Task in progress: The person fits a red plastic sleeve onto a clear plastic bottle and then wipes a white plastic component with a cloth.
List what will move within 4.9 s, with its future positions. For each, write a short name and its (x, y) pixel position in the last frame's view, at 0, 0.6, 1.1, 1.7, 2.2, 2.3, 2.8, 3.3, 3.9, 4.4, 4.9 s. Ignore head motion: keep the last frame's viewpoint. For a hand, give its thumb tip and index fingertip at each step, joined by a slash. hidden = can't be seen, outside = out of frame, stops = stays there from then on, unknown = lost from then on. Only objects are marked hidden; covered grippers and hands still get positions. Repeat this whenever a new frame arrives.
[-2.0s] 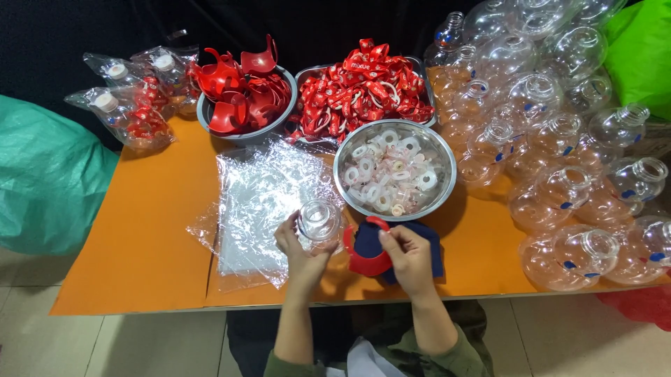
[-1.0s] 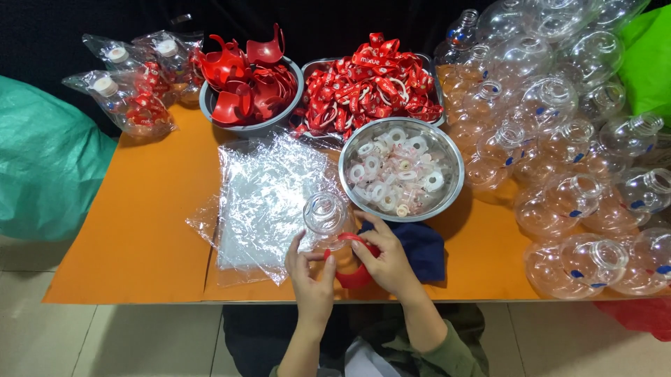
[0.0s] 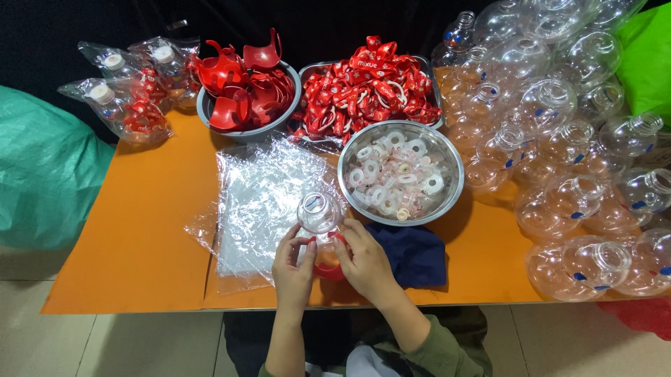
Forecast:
left hand: (317, 243)/(313, 244) (317, 242)/(310, 246) (317, 240)/(309, 246) (313, 238)/(306, 246) (310, 234)/(306, 244) (309, 235)/(306, 244) (316, 247)/(312, 256) (310, 240)/(312, 251) (303, 240)/(306, 254) (304, 239)/(304, 258) (302, 238)/(307, 252)
right hand: (330, 239)/(336, 245) (329, 232)/(342, 248) (329, 234)/(337, 243) (334, 233)/(334, 240) (336, 229)/(341, 244) (337, 228)/(342, 243) (336, 228)/(341, 246) (337, 225)/(343, 243) (336, 224)/(339, 243) (338, 225)/(340, 243) (346, 218)/(341, 237)

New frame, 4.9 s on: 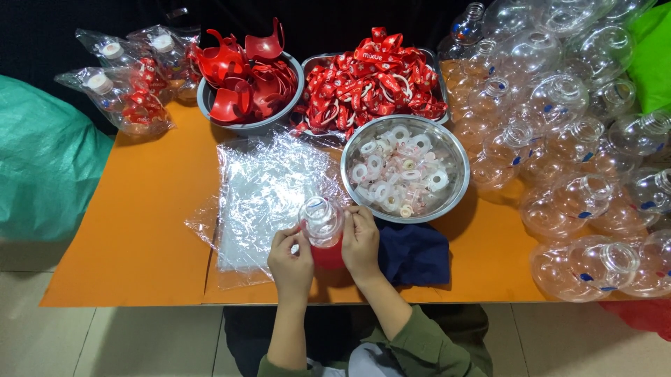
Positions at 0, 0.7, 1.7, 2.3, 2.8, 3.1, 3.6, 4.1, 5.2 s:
dark blue cloth: (414, 252) (414, 252) (414, 252) (414, 252) (414, 252) (414, 252) (414, 252) (414, 252) (391, 264)
white plastic cap: hidden hidden hidden hidden hidden (375, 183) (379, 184) (375, 190) (388, 188)
left hand: (303, 231)/(308, 245) (304, 234)/(302, 246) (300, 271)/(311, 264) (371, 203)/(365, 179) (372, 195)/(363, 176) (368, 197)/(371, 179) (355, 196)/(362, 186) (391, 199)/(366, 175) (402, 195)/(380, 174)
right hand: (347, 211)/(342, 230) (343, 226)/(345, 232) (402, 213)/(396, 210) (377, 186)/(379, 174) (374, 184)/(376, 176) (381, 182)/(383, 174) (396, 172)/(395, 169) (390, 177)/(386, 177) (414, 218)/(406, 231)

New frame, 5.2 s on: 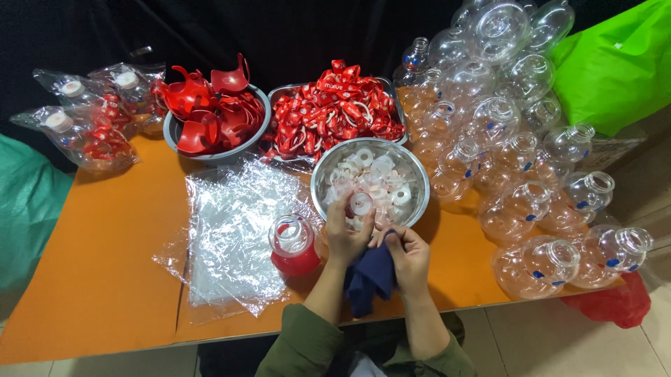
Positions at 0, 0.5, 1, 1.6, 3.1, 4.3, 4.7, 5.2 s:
dark blue cloth: (369, 275) (365, 259) (364, 258) (368, 260) (358, 269) stops
white plastic cap: (361, 204) (359, 211) (353, 218) (357, 221) (353, 212) (350, 219) stops
left hand: (374, 210)/(352, 191) (366, 214)/(354, 194) (378, 228)/(359, 195) (351, 232)/(359, 202) (342, 216)/(355, 196) (342, 221)/(357, 196) (333, 218)/(349, 198) (333, 218)/(348, 202)
right hand: (385, 229)/(380, 243) (386, 228)/(375, 213) (354, 236)/(351, 215) (361, 227)/(359, 215) (367, 241)/(352, 221) (371, 225)/(350, 219) (366, 224)/(346, 217) (365, 229)/(344, 222)

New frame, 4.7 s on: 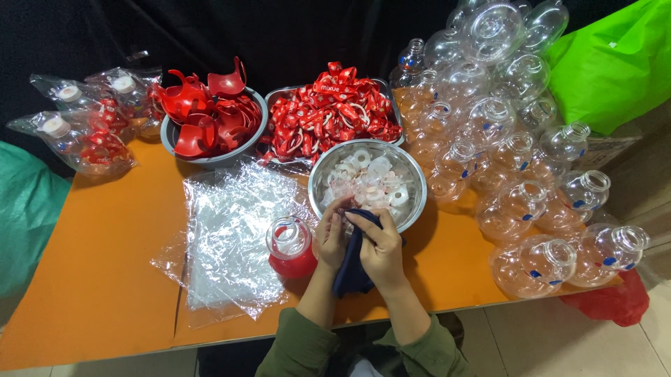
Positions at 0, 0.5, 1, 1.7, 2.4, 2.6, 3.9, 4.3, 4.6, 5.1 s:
dark blue cloth: (353, 258) (354, 259) (353, 261) (354, 261) (351, 267) (345, 270) (354, 284) (351, 289) (361, 293) (375, 273)
white plastic cap: (346, 218) (346, 220) (344, 218) (342, 212) (339, 219) (340, 220) (352, 236) (355, 236) (355, 229) (344, 227)
left hand: (332, 216)/(347, 195) (332, 216)/(347, 199) (338, 215)/(348, 204) (342, 209)/(344, 206) (340, 223)/(325, 193) (332, 220)/(328, 197) (344, 240)/(359, 190) (335, 228)/(375, 213) (346, 226)/(367, 212) (303, 228)/(347, 218)
right hand: (365, 221)/(345, 214) (364, 226)/(343, 219) (362, 227)/(345, 218) (360, 225)/(349, 212) (357, 230)/(350, 211) (352, 236)/(347, 216) (338, 242)/(346, 220) (336, 242)/(346, 228) (342, 244)/(349, 237) (393, 229)/(391, 217)

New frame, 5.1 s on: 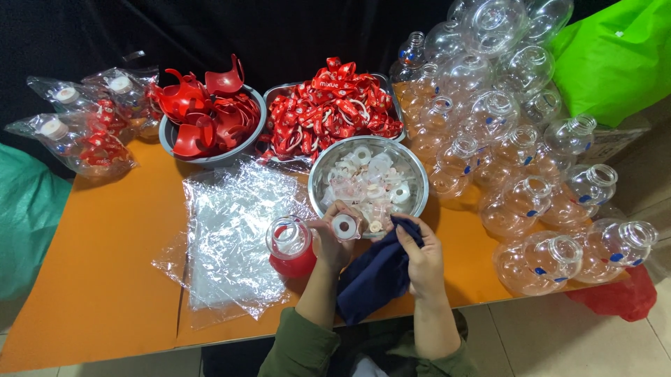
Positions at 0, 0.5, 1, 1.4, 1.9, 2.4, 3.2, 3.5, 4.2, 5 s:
dark blue cloth: (375, 272) (366, 268) (362, 269) (362, 269) (366, 268) (362, 240) (360, 259) (364, 278) (368, 275) (381, 273)
left hand: (303, 228)/(348, 217) (318, 223)/(353, 221) (328, 217)/(350, 216) (329, 213)/(350, 217) (322, 212)/(347, 221) (330, 214)/(354, 226) stops
right hand: (393, 227)/(391, 216) (361, 242)/(355, 228) (362, 238)/(356, 227) (358, 241)/(353, 226) (357, 243)/(350, 230) (357, 248)/(340, 234) (360, 246)/(343, 229) (366, 249)/(348, 235) (380, 261)/(370, 251) (358, 286)/(338, 250)

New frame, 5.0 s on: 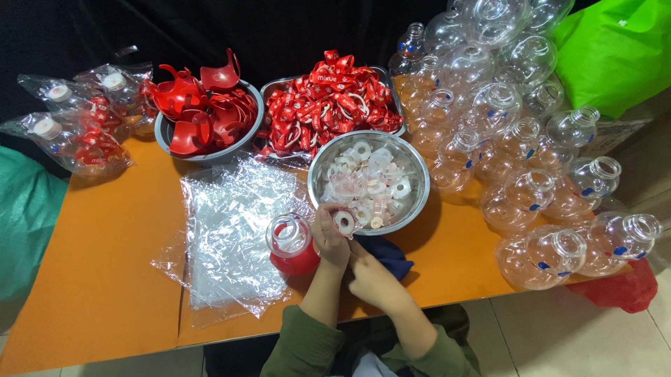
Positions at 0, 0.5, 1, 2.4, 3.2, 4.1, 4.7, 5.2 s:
white plastic cap: (344, 222) (352, 218) (352, 205) (351, 207) (362, 214) (365, 216) (367, 210) (362, 210)
left hand: (323, 212)/(343, 209) (332, 209)/(355, 203) (337, 208)/(343, 189) (335, 208)/(349, 200) (360, 206)/(365, 199) (359, 213)/(357, 198) (369, 214)/(363, 203) (362, 212)/(355, 200)
right hand: (356, 280)/(336, 244) (378, 222)/(381, 217) (383, 215)/(377, 207) (378, 203)/(376, 201) (390, 212)/(392, 207) (367, 215)/(369, 211) (371, 212)/(371, 208) (364, 215)/(361, 212)

